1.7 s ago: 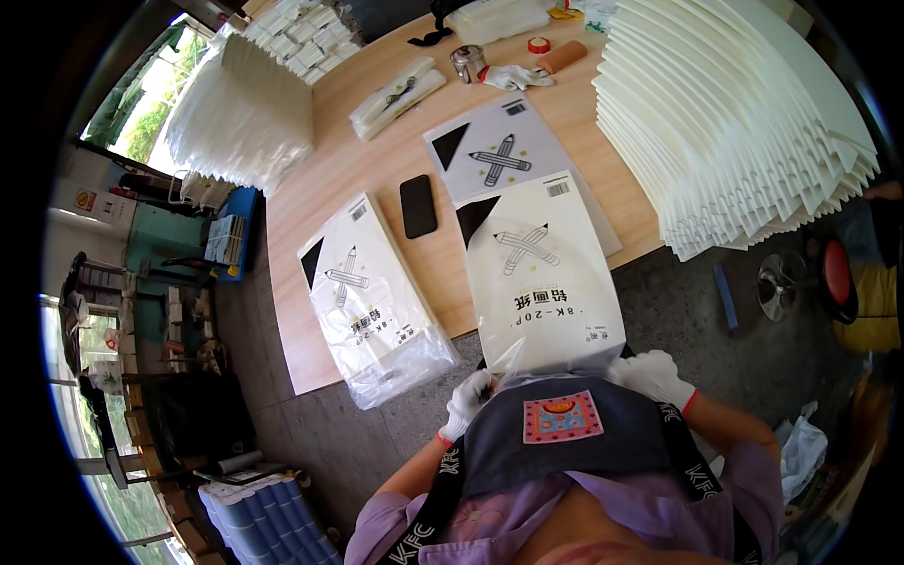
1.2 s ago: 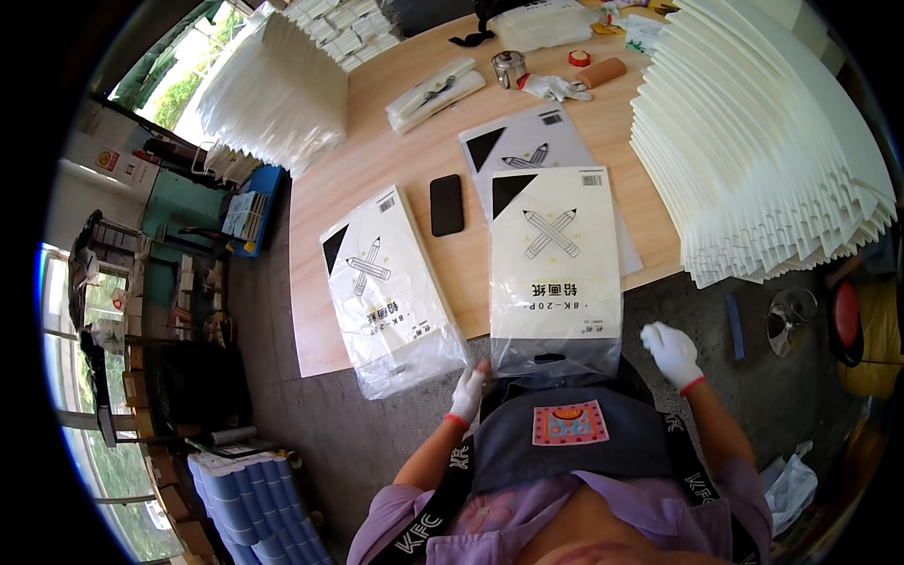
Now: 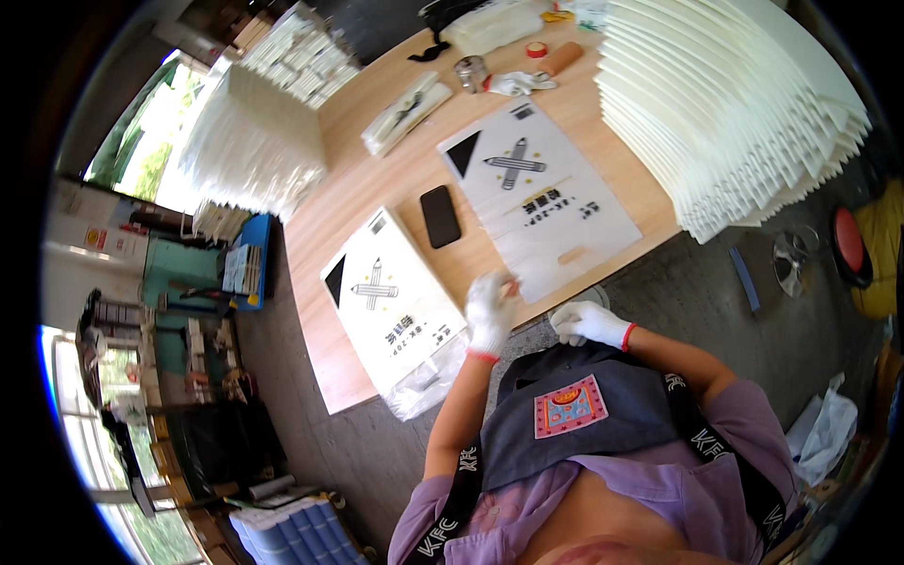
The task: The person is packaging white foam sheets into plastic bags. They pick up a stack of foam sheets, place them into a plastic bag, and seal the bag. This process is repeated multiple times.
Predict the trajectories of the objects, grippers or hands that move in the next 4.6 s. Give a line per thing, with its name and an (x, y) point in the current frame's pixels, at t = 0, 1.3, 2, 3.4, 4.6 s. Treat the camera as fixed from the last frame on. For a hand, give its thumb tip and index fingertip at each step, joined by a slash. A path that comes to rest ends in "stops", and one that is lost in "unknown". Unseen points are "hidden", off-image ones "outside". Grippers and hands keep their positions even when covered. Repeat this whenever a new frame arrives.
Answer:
clear plastic bag with pencil print: (537, 198) (548, 191) (551, 208) (507, 235) (547, 211)
bundle of white sheets: hidden (779, 50) (756, 12) (620, 207) (573, 229)
left hand: (512, 288)/(508, 282) (571, 195)/(576, 176) (580, 152)/(593, 125) (483, 248)/(469, 212) (621, 258)/(636, 245)
right hand: (560, 328)/(555, 325) (551, 234)/(541, 218) (808, 80)/(805, 62) (653, 262)/(650, 246) (576, 266)/(570, 244)

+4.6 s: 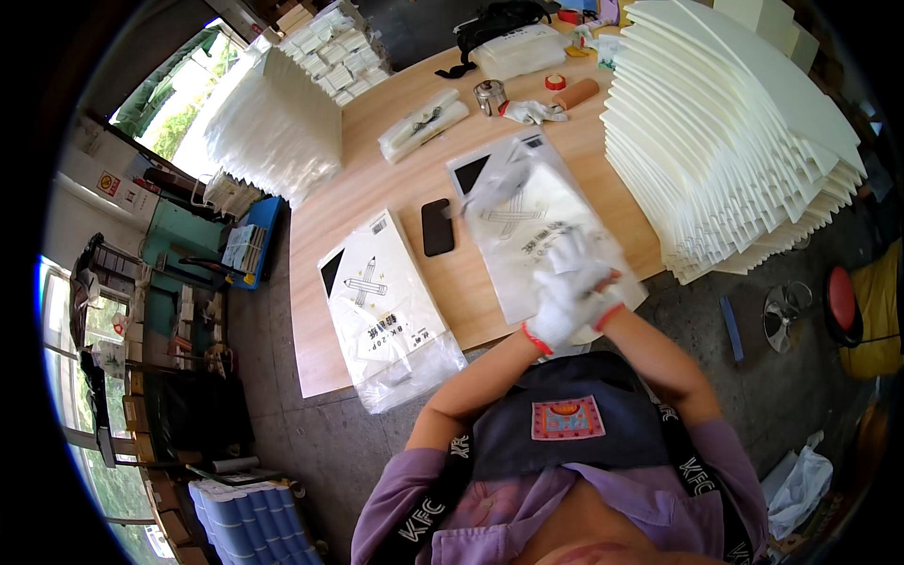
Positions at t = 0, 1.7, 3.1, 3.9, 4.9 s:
clear plastic bag with pencil print: (540, 233) (546, 284) (397, 308) stops
bundle of white sheets: (562, 254) (545, 278) (394, 299) stops
left hand: (601, 286)/(616, 275) (503, 358)/(515, 354) (514, 407)/(515, 395) (452, 434)/(450, 431) (544, 353)/(550, 346)
right hand: (561, 290)/(558, 269) (603, 332)/(598, 334) (601, 465)/(614, 459) (626, 473)/(622, 485) (607, 479)/(607, 478)

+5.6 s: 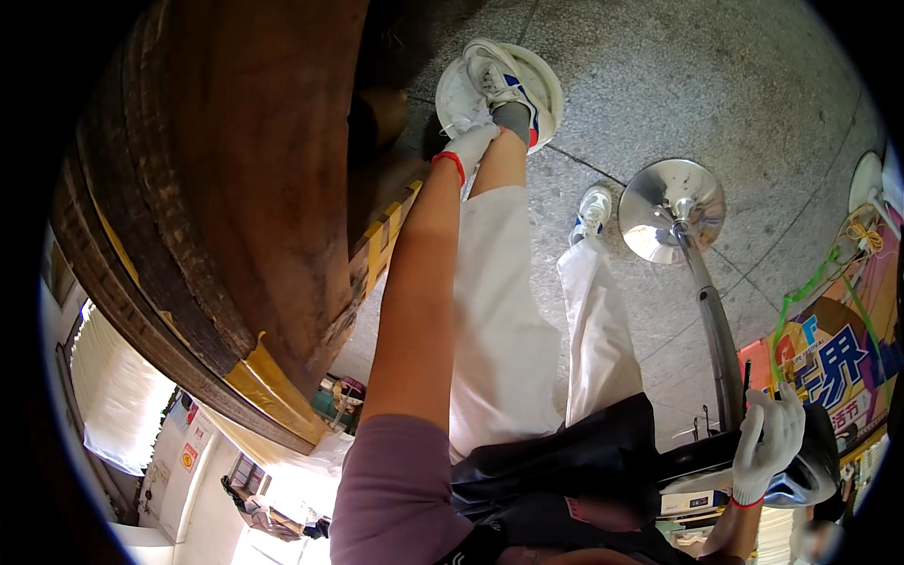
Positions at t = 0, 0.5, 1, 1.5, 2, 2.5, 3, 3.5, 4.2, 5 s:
left hand: (495, 132)/(501, 137) (490, 156)/(493, 134) (489, 135)/(492, 118) (494, 137)/(498, 119) (499, 125)/(502, 120) (498, 140)/(497, 127) (496, 151)/(496, 131) (493, 154)/(498, 131) (499, 124)/(477, 132) (501, 127)/(504, 134)

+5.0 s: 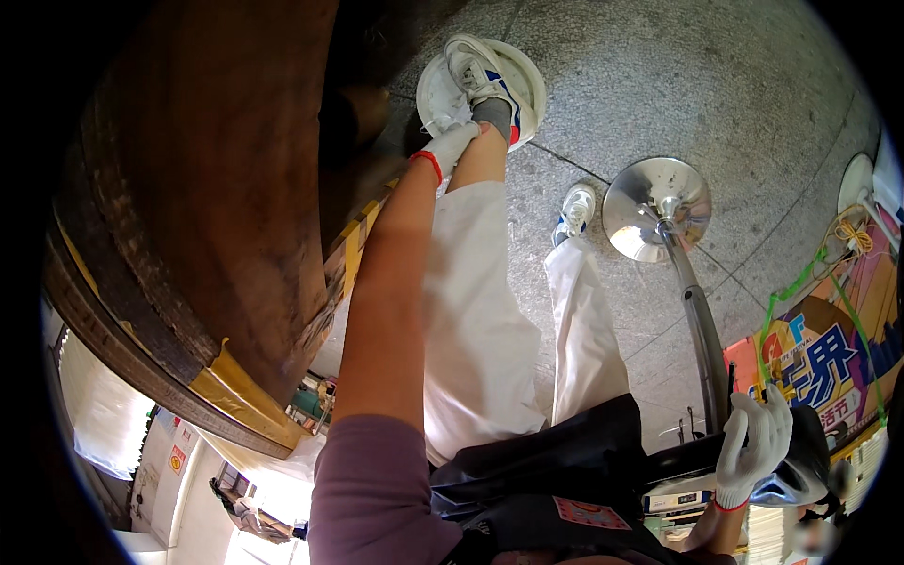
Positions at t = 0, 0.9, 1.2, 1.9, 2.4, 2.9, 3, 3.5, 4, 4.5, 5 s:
left hand: (479, 125)/(482, 132) (417, 120)/(445, 119) (372, 142)/(443, 80) (405, 109)/(445, 112) (440, 120)/(492, 100) (505, 139)/(505, 117) (447, 92)/(424, 82) (477, 146)/(471, 116) (477, 111)/(477, 110) (450, 113)/(461, 110) (517, 282)/(521, 222)
right hand: (747, 412)/(742, 402) (745, 408)/(746, 401) (745, 405)/(745, 399) (741, 403)/(741, 397) (740, 405)/(742, 396) (742, 411)/(742, 400) (742, 409)/(742, 398) (743, 406)/(745, 398) (750, 408)/(751, 398) (752, 408)/(753, 400) (778, 359)/(774, 354)

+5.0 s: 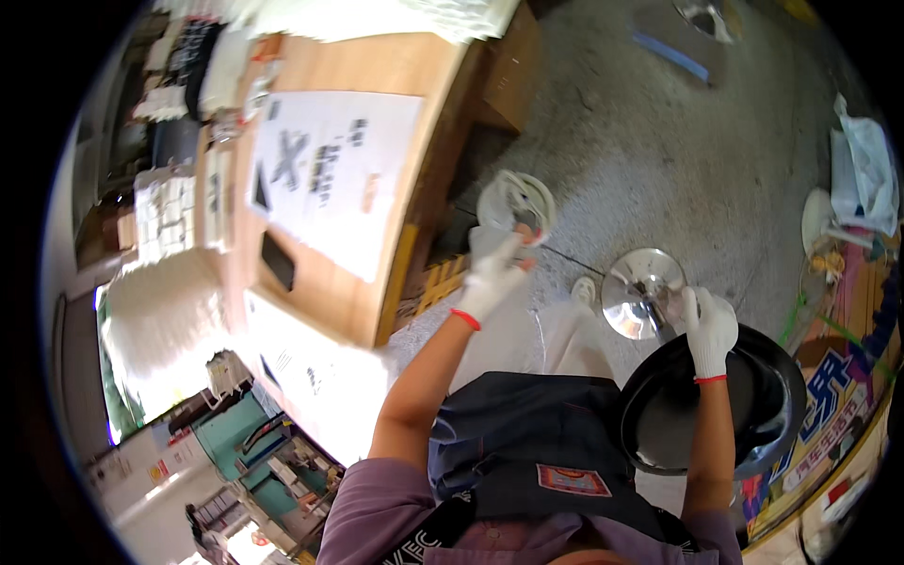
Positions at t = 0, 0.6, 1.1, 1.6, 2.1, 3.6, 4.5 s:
clear plastic bag with pencil print: (329, 169) (329, 169) (329, 169) (329, 169) (329, 169) (293, 182) (209, 222)
left hand: (529, 259)/(531, 236) outside (185, 343)/(191, 331) unknown
right hand: (694, 296)/(696, 301) (732, 258)/(734, 260) (740, 260)/(743, 268) (593, 153)/(603, 155) (566, 184)/(574, 186) (320, 194)/(332, 184) unknown

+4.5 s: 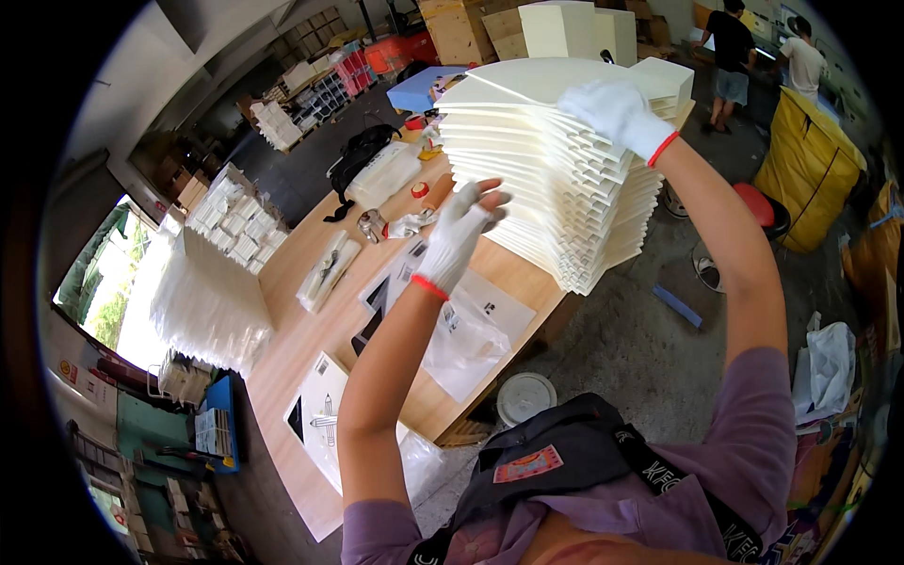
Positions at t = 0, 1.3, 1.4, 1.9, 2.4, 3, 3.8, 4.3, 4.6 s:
clear plastic bag with pencil print: (445, 314) (419, 325) (424, 331) (439, 324) (430, 346) (442, 353) (450, 363) (475, 375) (476, 361)
bundle of white sheets: (544, 82) (532, 327) (522, 331) (495, 336) (470, 360) (477, 384) (481, 388) (479, 374) (476, 354)
left hand: (494, 189)/(497, 184) (428, 300)/(421, 284) (422, 301)/(419, 283) (504, 366)/(514, 348) (492, 371)/(491, 359) (454, 449)/(450, 454) (456, 461)/(454, 465) (491, 466)/(485, 467) (470, 463)/(468, 460)
right hand: (572, 109)/(569, 101) (569, 348)/(577, 337) (565, 350)/(570, 341) (503, 337)/(500, 339) (501, 331)/(500, 317) (561, 375)/(569, 375) (551, 375)/(559, 373) (575, 409)/(579, 406) (598, 393)/(603, 392)

